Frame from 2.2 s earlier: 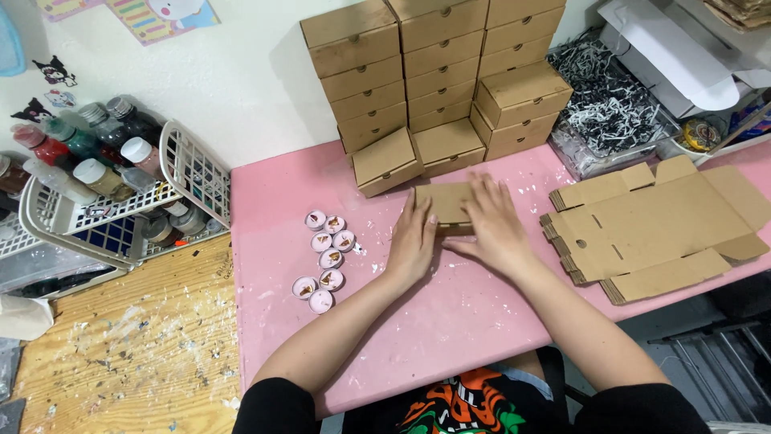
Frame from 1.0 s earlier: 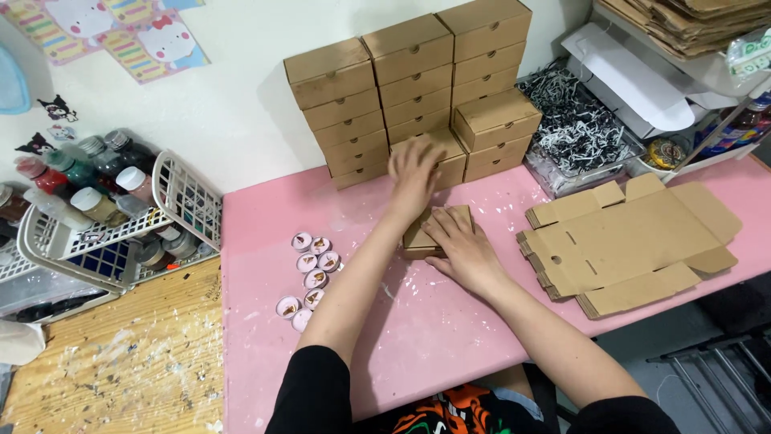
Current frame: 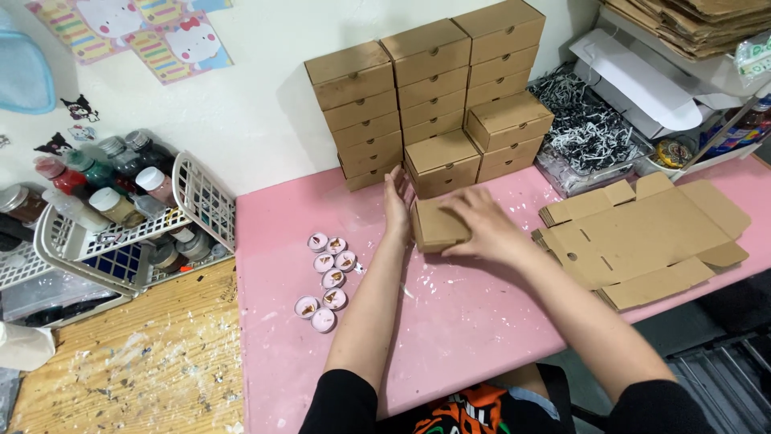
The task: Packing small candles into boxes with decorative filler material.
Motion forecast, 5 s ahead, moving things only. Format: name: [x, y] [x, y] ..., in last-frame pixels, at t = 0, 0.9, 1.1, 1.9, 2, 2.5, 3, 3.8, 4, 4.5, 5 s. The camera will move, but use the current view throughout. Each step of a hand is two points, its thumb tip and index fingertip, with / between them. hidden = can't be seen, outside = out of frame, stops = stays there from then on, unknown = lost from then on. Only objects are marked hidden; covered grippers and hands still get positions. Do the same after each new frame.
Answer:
closed brown cardboard box: [443, 224] [448, 136] [435, 139] stops
pile of clear plastic bags: hidden hidden hidden hidden hidden [354, 209] [332, 199] [325, 207] [323, 205] [307, 200] [312, 195]
left hand: [385, 175]/[399, 166] [435, 172]/[411, 147] [435, 172]/[406, 148] [426, 177]/[404, 157] [420, 177]/[401, 159] [405, 202]/[388, 189] [378, 194]/[329, 185] [358, 198]/[332, 183] [355, 201]/[330, 187] [326, 205]/[325, 200] [354, 202]/[326, 185]
right hand: [447, 254]/[443, 202] [524, 118]/[552, 99] [520, 125]/[544, 105] [520, 127]/[551, 100] [519, 127]/[548, 103] [496, 141]/[512, 119] [379, 229]/[369, 212] [370, 203]/[363, 191] [367, 208]/[359, 194] [367, 215]/[357, 195] [364, 195]/[362, 190]

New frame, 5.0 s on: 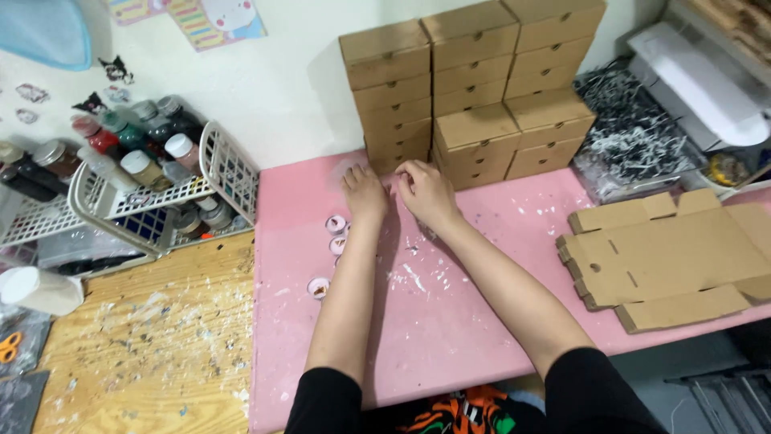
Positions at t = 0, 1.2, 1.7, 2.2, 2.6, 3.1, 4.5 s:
foldable brown cardboard box blank: [675, 257] [651, 192] [509, 172] [478, 190] [485, 201] [479, 181] [501, 214]
left hand: [389, 185]/[363, 164] [587, 220]/[600, 204] [485, 211]/[458, 149] [433, 204]/[422, 172] [456, 251]/[446, 170] [462, 230]/[456, 203] [482, 228]/[469, 194]
right hand: [402, 180]/[401, 175] [640, 233]/[635, 230] [504, 276]/[499, 243] [559, 265]/[554, 170] [526, 240]/[546, 175] [509, 226]/[525, 178] [525, 210]/[541, 203]

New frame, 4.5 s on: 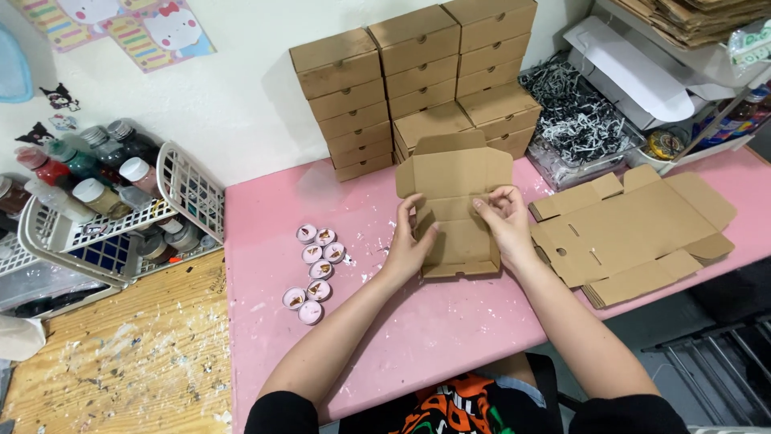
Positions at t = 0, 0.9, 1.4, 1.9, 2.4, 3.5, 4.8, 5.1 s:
foldable brown cardboard box blank: [458, 211] [455, 218] [463, 222] [468, 234] stops
bunch of black and white shredded paper: hidden hidden hidden [590, 134] [582, 124] [526, 106] [476, 228] [484, 254]
left hand: [439, 227]/[423, 196] [436, 221]/[420, 192] [470, 252]/[469, 224] [577, 162]/[580, 121] [567, 130]/[573, 114] [515, 117]/[524, 95] [457, 233]/[480, 220] [475, 261]/[490, 240]
right hand: [479, 204]/[492, 196] [487, 192]/[491, 183] [580, 152]/[595, 123] [598, 136]/[602, 119] [575, 148]/[578, 119] [589, 134]/[596, 122] [596, 147]/[604, 134] [508, 255]/[478, 214]

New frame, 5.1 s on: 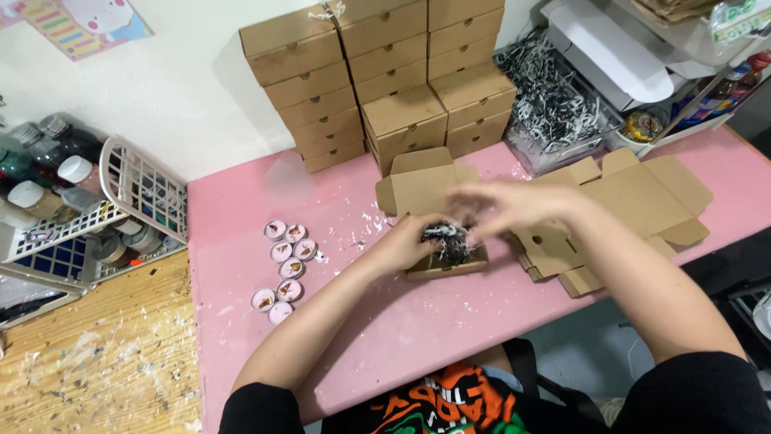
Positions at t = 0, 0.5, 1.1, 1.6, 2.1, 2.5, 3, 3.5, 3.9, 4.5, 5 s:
foldable brown cardboard box blank: [434, 221] [436, 223] [435, 224] [427, 228] [425, 229] [414, 228] stops
bunch of black and white shredded paper: [447, 240] [426, 246] [424, 254] [394, 260] [374, 252] [373, 256] stops
small clear plastic bag: hidden hidden hidden hidden hidden [366, 228] [345, 221] [342, 255] stops
left hand: [439, 247]/[454, 225] [417, 256]/[417, 223] [387, 224]/[393, 212] [368, 225]/[340, 200] [347, 213]/[322, 196] [351, 207]/[348, 200] [339, 203]/[341, 200] [349, 232]/[332, 209] [354, 243]/[347, 222] [353, 243]/[347, 212] [358, 247]/[351, 219]
right hand: [470, 240]/[440, 198] [450, 245]/[440, 234] [453, 246]/[441, 230] [420, 286]/[430, 272] [404, 277]/[410, 234] [372, 248]/[375, 219] [356, 224]/[372, 173] [355, 241]/[349, 222] [361, 233]/[358, 224] [369, 240]/[363, 215] [370, 242]/[370, 225]

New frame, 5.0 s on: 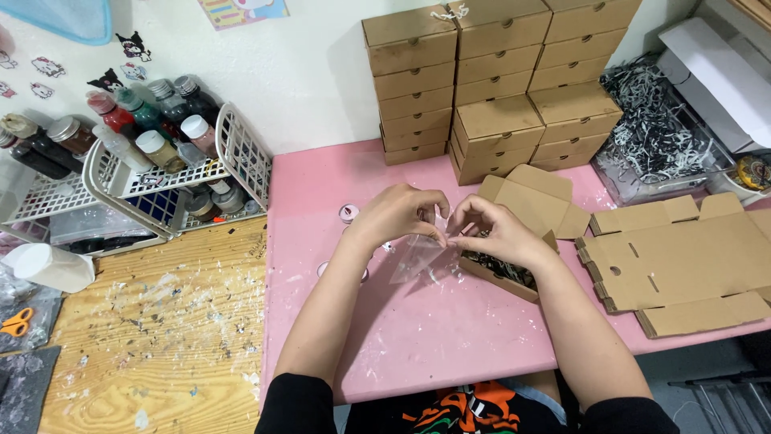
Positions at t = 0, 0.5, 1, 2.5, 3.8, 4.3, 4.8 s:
small clear plastic bag: [425, 252] [433, 248] [424, 233] [421, 221] [412, 225] [424, 241] [450, 245]
small pink tealight candle: [381, 238] [381, 238] [381, 238] [381, 238] [430, 172] [438, 196] [451, 230]
stray white paper shred: [449, 13] [449, 13] [463, 6] hidden hidden hidden hidden
left hand: [444, 244]/[442, 215] [446, 224]/[445, 213] [440, 213]/[437, 206] [422, 210]/[418, 203] [405, 203]/[398, 194] [431, 223]/[429, 212] [455, 212]/[453, 201]
right hand: [453, 241]/[455, 224] [459, 222]/[456, 216] [443, 40]/[440, 14] [441, 230]/[421, 181] [433, 195]/[426, 165] [456, 207]/[424, 188] [477, 218]/[459, 188]

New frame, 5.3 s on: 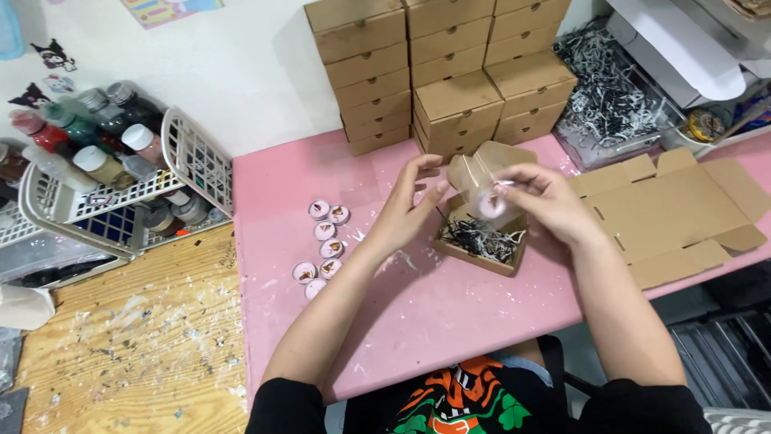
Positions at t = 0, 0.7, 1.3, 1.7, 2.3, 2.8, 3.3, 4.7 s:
foldable brown cardboard box blank: [487, 217] [495, 215] [502, 211] [499, 215] [492, 195] [439, 201] [436, 202] [427, 210]
bunch of black and white shredded paper: [482, 240] [482, 240] [482, 240] [493, 241] [488, 221] [435, 218] [432, 212] hidden
small clear plastic bag: [482, 193] [483, 223] [489, 236] [492, 239] [484, 225] [435, 217] [433, 213] hidden
small pink tealight candle: [490, 205] [493, 229] [505, 243] [506, 246] [500, 230] [446, 219] [444, 213] hidden
left hand: [446, 193]/[437, 159] [442, 233]/[450, 222] [475, 263]/[444, 192] [474, 273]/[458, 199] [466, 264]/[458, 202] [427, 251]/[387, 183] [424, 238]/[393, 183] [408, 224]/[392, 194]
right hand: [499, 195]/[491, 179] [495, 221]/[486, 198] [501, 233]/[491, 212] [535, 223]/[536, 217] [549, 209]/[543, 194] [475, 176]/[478, 161] [467, 202]/[470, 174] [451, 219]/[453, 192]

